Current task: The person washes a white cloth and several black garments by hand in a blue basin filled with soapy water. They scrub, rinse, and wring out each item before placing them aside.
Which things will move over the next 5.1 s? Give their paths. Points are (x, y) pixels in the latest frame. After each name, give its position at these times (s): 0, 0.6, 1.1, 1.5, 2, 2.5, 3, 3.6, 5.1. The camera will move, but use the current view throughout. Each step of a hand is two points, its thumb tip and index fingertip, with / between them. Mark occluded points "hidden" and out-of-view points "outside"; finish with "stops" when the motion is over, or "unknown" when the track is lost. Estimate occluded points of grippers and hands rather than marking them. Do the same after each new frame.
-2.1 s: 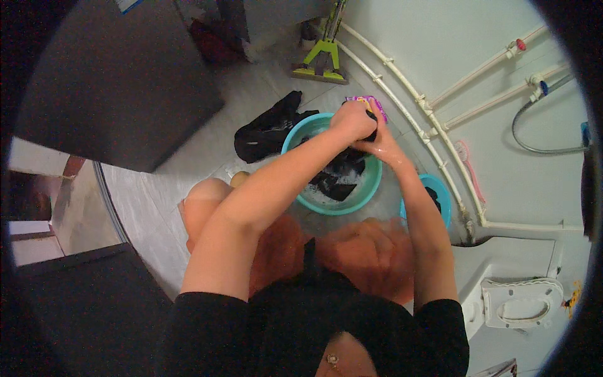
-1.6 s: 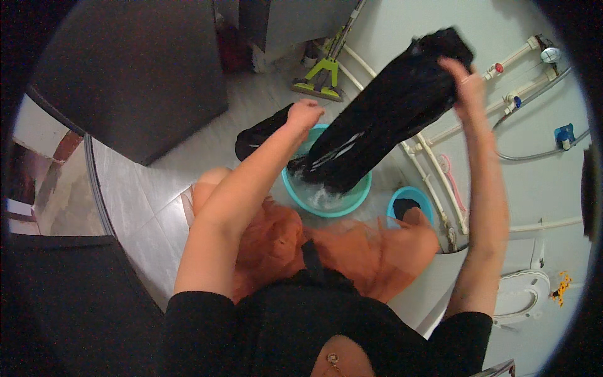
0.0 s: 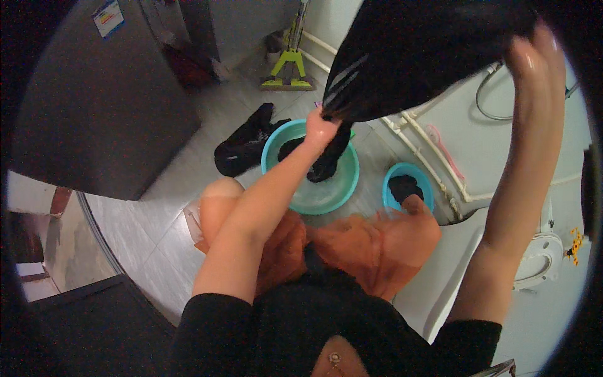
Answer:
black garment with white stripes: (400, 61) (353, 122) (356, 122) (321, 125) (331, 142) (339, 125) (325, 115) (324, 110) (322, 152)
left hand: (341, 120)/(334, 106) (350, 89)/(355, 87) (354, 94)/(364, 96) (302, 97)/(312, 98) (313, 173)/(303, 117) (333, 144)/(321, 114) (320, 112)/(316, 103) (321, 108)/(320, 105) (323, 122)/(317, 124)

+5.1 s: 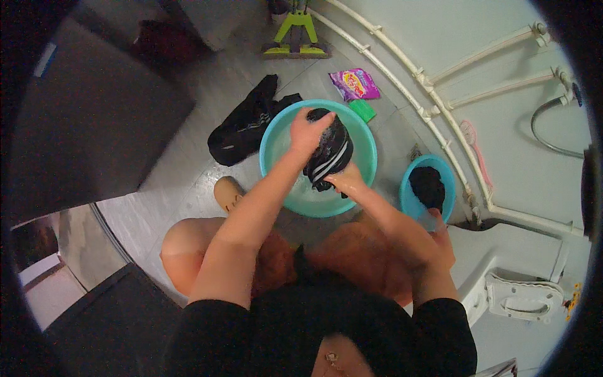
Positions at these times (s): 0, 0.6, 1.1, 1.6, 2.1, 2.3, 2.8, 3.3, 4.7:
black garment with white stripes: (329, 151) (325, 132) (252, 100) (247, 118) stops
small plain black garment: (428, 187) (428, 187) (428, 187) (425, 185) (419, 200) (437, 200) (467, 172) (324, 158) (302, 158)
left hand: (331, 117)/(323, 116) (312, 121)/(323, 128) (250, 103)/(238, 86) (246, 134)/(237, 107) (256, 136)/(252, 117) (258, 143)/(251, 123) (275, 142)/(266, 123) (308, 167)/(302, 138) (297, 138)/(304, 144)
right hand: (324, 181)/(339, 156) (324, 145)/(321, 147) (356, 145)/(357, 135) (421, 202)/(445, 186) (427, 204)/(433, 202) (448, 202)/(452, 198) (504, 206)/(509, 175) (340, 160)/(338, 139) (303, 159)/(309, 147)

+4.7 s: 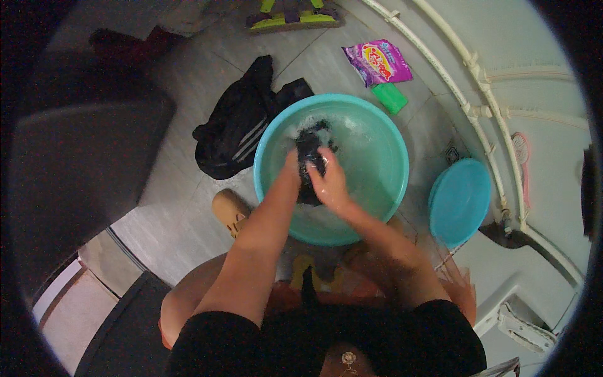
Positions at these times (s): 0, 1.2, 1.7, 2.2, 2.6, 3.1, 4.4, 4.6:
small plain black garment: (312, 160) (333, 157) (331, 163) (324, 167) (340, 172) (334, 161) (315, 159) (313, 149)
left hand: (305, 132)/(314, 137) (324, 177)/(315, 161) (315, 154)/(303, 140) (310, 125)/(330, 132) (327, 154)/(320, 150) (328, 197)/(321, 171) (312, 178)/(297, 166) (308, 161)/(293, 158)
right hand: (312, 167)/(320, 150) (345, 157)/(342, 145) (340, 154)/(333, 133) (316, 156)/(323, 129) (351, 142)/(350, 121) (337, 170)/(338, 154) (332, 152)/(335, 144) (326, 144)/(328, 133)

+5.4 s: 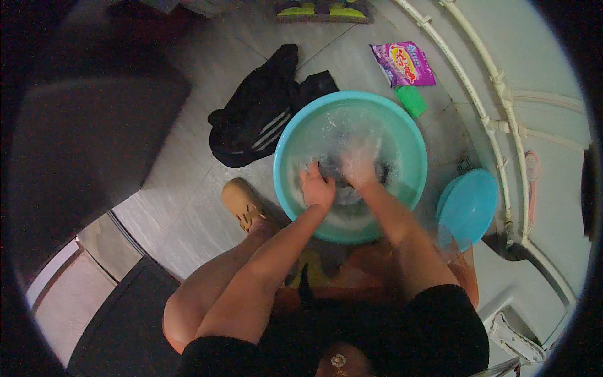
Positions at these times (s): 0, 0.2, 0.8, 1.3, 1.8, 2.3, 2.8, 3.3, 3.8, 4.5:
small plain black garment: (341, 172) (343, 173) (355, 148) (344, 158) (358, 154) (349, 165) (352, 167) (356, 163) (349, 161) (362, 153)
left hand: (331, 176)/(321, 164) (332, 168)/(324, 162) (355, 175)/(351, 156) (341, 171)/(329, 163) (330, 145)/(333, 143) (329, 156)/(312, 146) (337, 136)/(347, 143) (339, 143)/(340, 151) (330, 169)/(320, 145) (368, 150)/(365, 140)
right hand: (350, 160)/(346, 146) (345, 143)/(341, 129) (359, 137)/(375, 113) (358, 149)/(360, 136) (376, 138)/(373, 129) (361, 151)/(373, 130) (352, 145)/(357, 128) (370, 132)/(376, 118) (363, 155)/(368, 141) (361, 171)/(358, 139)

